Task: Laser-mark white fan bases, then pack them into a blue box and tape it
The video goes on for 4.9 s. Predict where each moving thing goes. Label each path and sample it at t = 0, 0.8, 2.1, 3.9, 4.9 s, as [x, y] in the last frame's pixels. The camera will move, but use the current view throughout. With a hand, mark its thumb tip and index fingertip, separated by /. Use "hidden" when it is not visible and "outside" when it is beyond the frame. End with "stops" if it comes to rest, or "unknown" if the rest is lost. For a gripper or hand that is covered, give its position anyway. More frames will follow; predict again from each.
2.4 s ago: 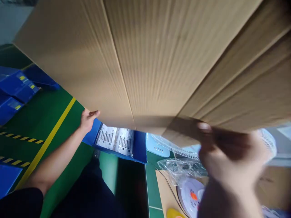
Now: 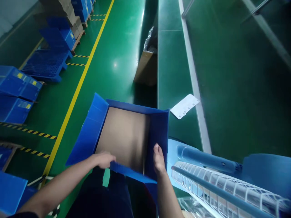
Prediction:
blue corrugated plastic box: [123, 145] [124, 142] [123, 142] [126, 140] [126, 140]
orange and blue tape dispenser with yellow roll: hidden hidden hidden [141, 202] [112, 148]
left hand: [108, 166]/[114, 164] [129, 126]/[128, 115] [120, 167]/[122, 154] [131, 209]/[132, 196] [110, 142]/[108, 138]

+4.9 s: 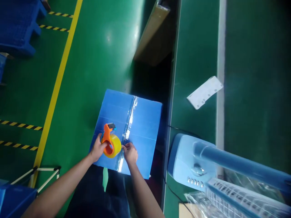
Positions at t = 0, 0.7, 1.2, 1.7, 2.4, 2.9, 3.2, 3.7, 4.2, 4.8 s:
orange and blue tape dispenser with yellow roll: [110, 142] [126, 138] [130, 135] [135, 120] [136, 109] [136, 109] [135, 109] [134, 122] [129, 146] [127, 144]
left hand: [109, 140]/[106, 134] [128, 143]/[120, 136] [131, 143]/[123, 134] [136, 128]/[135, 117] [139, 115]/[137, 105] [139, 115]/[136, 105] [139, 115]/[136, 105] [137, 130]/[134, 118] [131, 154]/[128, 141] [131, 150]/[127, 138]
right hand: [123, 146]/[125, 147] [134, 139]/[133, 142] [133, 120]/[134, 124] [142, 89]/[141, 89] [139, 83]/[139, 83] [130, 96]/[135, 93] [127, 91]/[130, 100] [123, 95]/[130, 100] [124, 93]/[131, 98] [127, 112]/[131, 104]

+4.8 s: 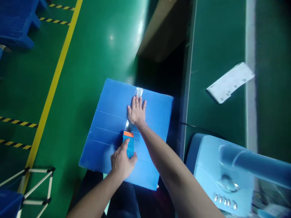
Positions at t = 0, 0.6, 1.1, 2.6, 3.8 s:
orange and blue tape dispenser with yellow roll: [128, 145] [127, 151] [117, 196] [110, 211] [117, 193]
left hand: [133, 153]/[128, 138] [132, 160]/[127, 144] [121, 212]/[117, 188] outside/[110, 201] [126, 200]/[120, 184]
right hand: [128, 106]/[134, 97] [126, 112]/[131, 102] [126, 111]/[132, 101] [117, 145]/[123, 134] [116, 168]/[120, 154]

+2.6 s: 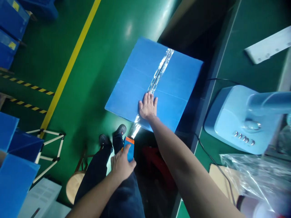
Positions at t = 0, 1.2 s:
orange and blue tape dispenser with yellow roll: [129, 150] [135, 140]
left hand: [131, 159]/[128, 144] [143, 144]/[139, 134]
right hand: [140, 101]/[146, 94] [137, 119]/[141, 109]

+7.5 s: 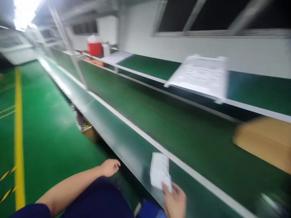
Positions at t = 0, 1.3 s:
white label sheet: [161, 172] [148, 169]
left hand: [119, 171]/[122, 169] [151, 157]/[149, 156]
right hand: [145, 160]/[149, 157] [164, 174]/[165, 182]

